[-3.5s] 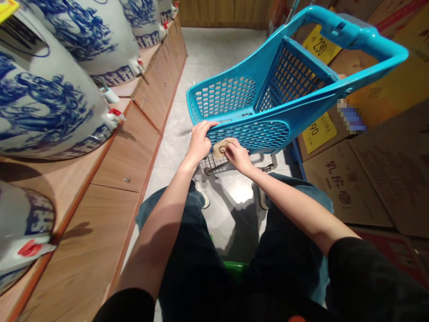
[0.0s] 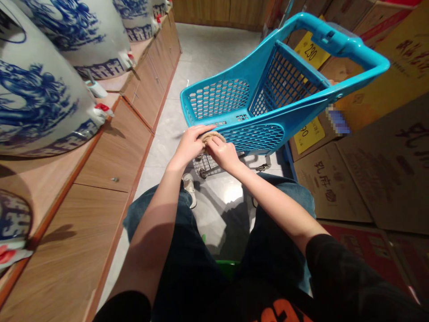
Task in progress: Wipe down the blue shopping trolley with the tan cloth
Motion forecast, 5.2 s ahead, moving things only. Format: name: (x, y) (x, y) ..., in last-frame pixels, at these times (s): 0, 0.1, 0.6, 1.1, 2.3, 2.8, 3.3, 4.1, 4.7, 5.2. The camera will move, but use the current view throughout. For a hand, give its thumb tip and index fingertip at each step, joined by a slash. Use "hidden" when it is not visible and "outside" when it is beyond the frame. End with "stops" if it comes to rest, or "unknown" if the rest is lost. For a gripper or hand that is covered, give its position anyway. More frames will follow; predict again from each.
blue shopping trolley: (261, 107) (260, 107) (257, 102) (256, 101) (252, 102) (253, 101) (255, 106) (265, 125) (262, 124) (258, 129)
tan cloth: (210, 138) (211, 135) (227, 126) (246, 121) (263, 124) (274, 126) (270, 138) (276, 155) (335, 135) (353, 140)
left hand: (203, 140)/(217, 129) (204, 139)/(218, 130) (207, 136)/(214, 126) (218, 134)/(217, 121) (221, 130)/(222, 118) (216, 131)/(219, 119) (213, 134)/(216, 124) (246, 136)/(251, 121) (289, 128)/(287, 127) (295, 137)/(293, 135)
right hand: (208, 146)/(207, 146) (209, 145)/(209, 145) (227, 133)/(224, 133) (245, 129)/(242, 129) (269, 129)/(267, 129) (274, 133)/(274, 134) (271, 144)/(270, 145) (280, 161)/(275, 161) (330, 148)/(324, 145) (352, 154)/(345, 148)

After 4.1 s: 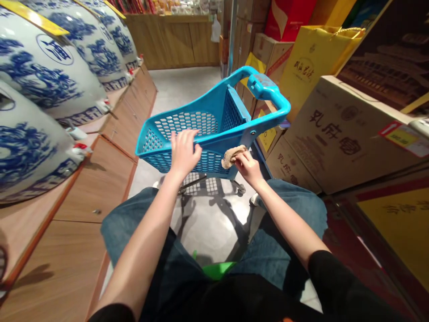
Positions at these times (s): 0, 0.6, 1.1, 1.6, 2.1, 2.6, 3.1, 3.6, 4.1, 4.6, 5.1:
blue shopping trolley: (210, 134) (209, 134) (207, 138) (210, 144) (208, 160) (203, 168) (200, 165) (199, 167) (199, 169) stops
tan cloth: (233, 156) (258, 130) (265, 131) (252, 138) (246, 155) (256, 169) (258, 165) (275, 159) (273, 161) (254, 167) (249, 166)
left hand: (197, 145)/(200, 133) (229, 132)/(230, 132) (233, 138)/(235, 137) (239, 149)/(241, 148) (240, 164)/(244, 163) (240, 177)/(243, 175) (238, 177)/(240, 174) (241, 177)/(241, 172) (241, 177)/(241, 173) (238, 177)/(237, 173) (237, 177)/(235, 177)
right hand: (236, 160)/(234, 161) (258, 140)/(255, 139) (268, 141)/(264, 137) (257, 148)/(257, 143) (256, 161)/(249, 153) (266, 173)/(259, 168) (267, 173)/(260, 167) (280, 169)/(273, 163) (277, 171)/(271, 166) (264, 171)/(259, 169) (260, 174)/(254, 167)

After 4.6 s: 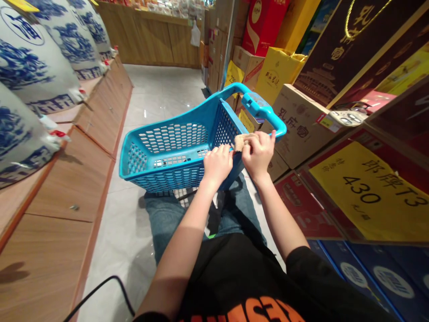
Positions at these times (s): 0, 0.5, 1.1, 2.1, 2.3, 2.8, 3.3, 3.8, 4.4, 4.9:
blue shopping trolley: (198, 148) (198, 148) (198, 149) (197, 147) (196, 146) (197, 147) (201, 147) (203, 149) (196, 156) (185, 164)
tan cloth: (242, 142) (238, 143) (261, 133) (222, 86) (218, 106) (220, 111) (230, 105) (238, 123) (212, 109) (194, 114)
left hand: (230, 152)/(228, 151) (229, 152)/(227, 154) (230, 151)/(226, 153) (227, 152)/(224, 155) (223, 150)/(222, 154) (219, 133)/(221, 131) (224, 110)/(229, 102) (228, 127)/(239, 127) (205, 110)/(208, 112) (193, 109)/(190, 105)
right hand: (249, 144)/(246, 144) (246, 147)/(241, 144) (264, 139)/(257, 137) (230, 87)/(223, 86) (220, 108)/(218, 109) (220, 107)/(223, 109) (224, 90)/(223, 98) (227, 86)/(234, 83) (211, 90)/(210, 85) (185, 92)/(180, 89)

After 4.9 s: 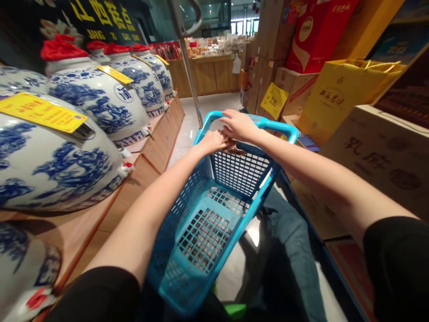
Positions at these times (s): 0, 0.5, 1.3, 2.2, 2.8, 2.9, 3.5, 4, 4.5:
blue shopping trolley: (219, 202) (221, 203) (237, 240) (233, 233) (231, 235) (231, 233) (231, 231) stops
tan cloth: (232, 147) (212, 141) (226, 163) (229, 152) (226, 158) (222, 159) (239, 151) (225, 166) (222, 167)
left hand: (231, 143)/(229, 137) (209, 139)/(202, 138) (215, 159)/(215, 157) (213, 165)/(218, 156) (197, 167)/(204, 150) (196, 167)/(203, 151) (202, 165)/(213, 156) stops
right hand: (224, 128)/(220, 124) (215, 136)/(216, 142) (228, 164)/(229, 161) (243, 160)/(244, 146) (235, 166)/(231, 153) (234, 166)/(228, 158) (219, 164)/(220, 160) (223, 162)/(226, 146) (226, 163)/(226, 159)

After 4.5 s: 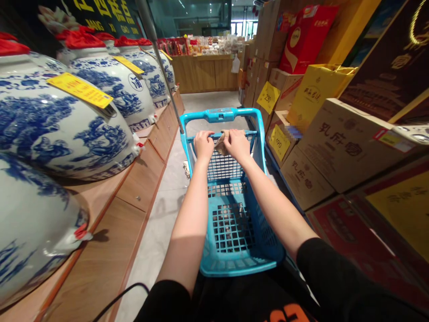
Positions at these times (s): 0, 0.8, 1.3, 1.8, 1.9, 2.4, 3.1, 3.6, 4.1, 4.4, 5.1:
tan cloth: (223, 143) (229, 136) (237, 136) (240, 136) (236, 137) (232, 137) (231, 136) (235, 138) (240, 137) (241, 137) (237, 138)
left hand: (207, 140)/(215, 135) (223, 142)/(224, 144) (212, 138)/(214, 142) (211, 137)/(214, 141) (211, 137)/(214, 141) (210, 140)/(212, 135) stops
right hand: (227, 139)/(226, 137) (234, 139)/(227, 139) (224, 143)/(225, 134) (230, 139)/(233, 134) (232, 138)/(231, 136) (233, 141)/(228, 136) (231, 143)/(222, 136) (236, 139)/(233, 134) (238, 137)/(240, 130) (237, 137)/(243, 128) (238, 135)/(235, 137)

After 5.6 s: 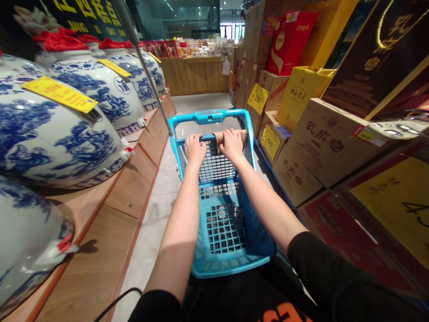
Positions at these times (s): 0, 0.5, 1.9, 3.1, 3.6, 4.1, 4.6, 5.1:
tan cloth: (225, 138) (224, 139) (221, 140) (224, 139) (226, 139) (229, 139) (230, 137) (234, 134)

